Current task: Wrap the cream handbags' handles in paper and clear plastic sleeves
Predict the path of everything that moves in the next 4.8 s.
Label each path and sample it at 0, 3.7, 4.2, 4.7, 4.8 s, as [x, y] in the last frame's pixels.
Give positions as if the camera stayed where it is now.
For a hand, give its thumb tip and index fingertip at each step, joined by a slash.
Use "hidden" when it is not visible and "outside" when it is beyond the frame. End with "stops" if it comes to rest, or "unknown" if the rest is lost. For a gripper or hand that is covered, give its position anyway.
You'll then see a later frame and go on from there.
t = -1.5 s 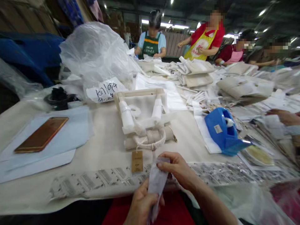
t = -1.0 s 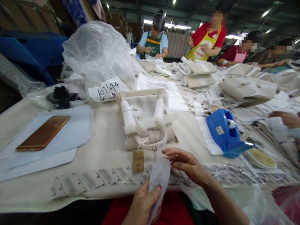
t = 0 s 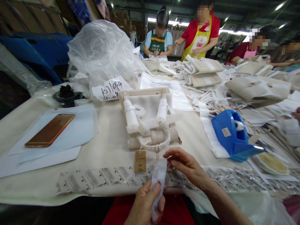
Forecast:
right hand: [170, 161]/[165, 155] [282, 155]/[268, 158] [262, 161]/[253, 165] [224, 175]/[221, 182] [200, 179]/[200, 189]

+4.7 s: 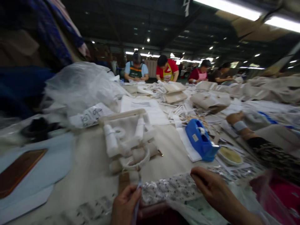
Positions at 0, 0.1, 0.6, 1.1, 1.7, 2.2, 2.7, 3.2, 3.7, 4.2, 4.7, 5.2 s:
white paper wrap: hidden [136, 201] [136, 193] [136, 192] [135, 194] [131, 205] [128, 210] [134, 208] [134, 204] [134, 200] [134, 196] [135, 195]
right hand: [190, 175]/[191, 183] [171, 184]/[174, 194] [137, 184]/[144, 189] [138, 183]/[148, 188] [137, 183]/[146, 188] [142, 188]/[145, 192] [146, 184]/[143, 185] [131, 188]/[133, 188] [142, 176]/[142, 178] [127, 185]/[127, 191] [144, 186]/[141, 184] [140, 186]/[142, 191]

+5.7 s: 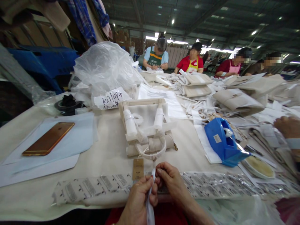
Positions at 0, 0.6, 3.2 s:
left hand: [157, 176]/[156, 182] [158, 178]/[157, 184] [140, 104]/[135, 107]
right hand: [156, 170]/[156, 174] [153, 171]/[154, 174] [166, 148]/[161, 153]

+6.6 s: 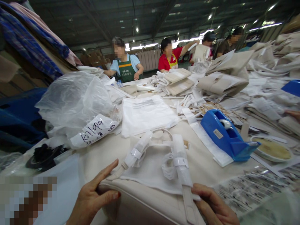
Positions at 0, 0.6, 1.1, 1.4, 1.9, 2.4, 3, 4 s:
cream handbag: [150, 184] [149, 189] [157, 198] [156, 197] [157, 194] [156, 189] [157, 188] [156, 185]
left hand: [118, 187]/[115, 163] [111, 196]/[117, 176] unknown

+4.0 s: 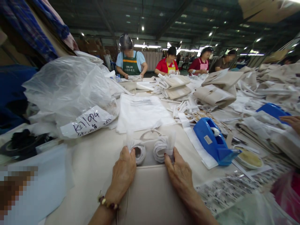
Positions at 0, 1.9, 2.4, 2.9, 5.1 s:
cream handbag: [149, 181] hidden hidden [159, 159] [161, 147]
right hand: [167, 154]/[172, 147] [240, 171]/[237, 160] [246, 156]/[245, 154] [233, 161]/[230, 153] [193, 136]/[190, 138]

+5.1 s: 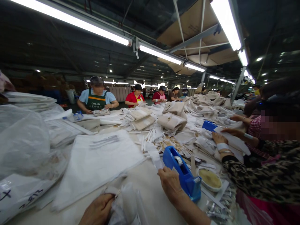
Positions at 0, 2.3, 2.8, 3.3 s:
cream handbag: [124, 211] hidden hidden [137, 216]
white paper strip: [155, 156] [131, 177] [130, 176] [133, 183]
right hand: [161, 175]/[159, 178] [121, 196]/[122, 194] [120, 202]/[121, 196] [136, 181]/[141, 181]

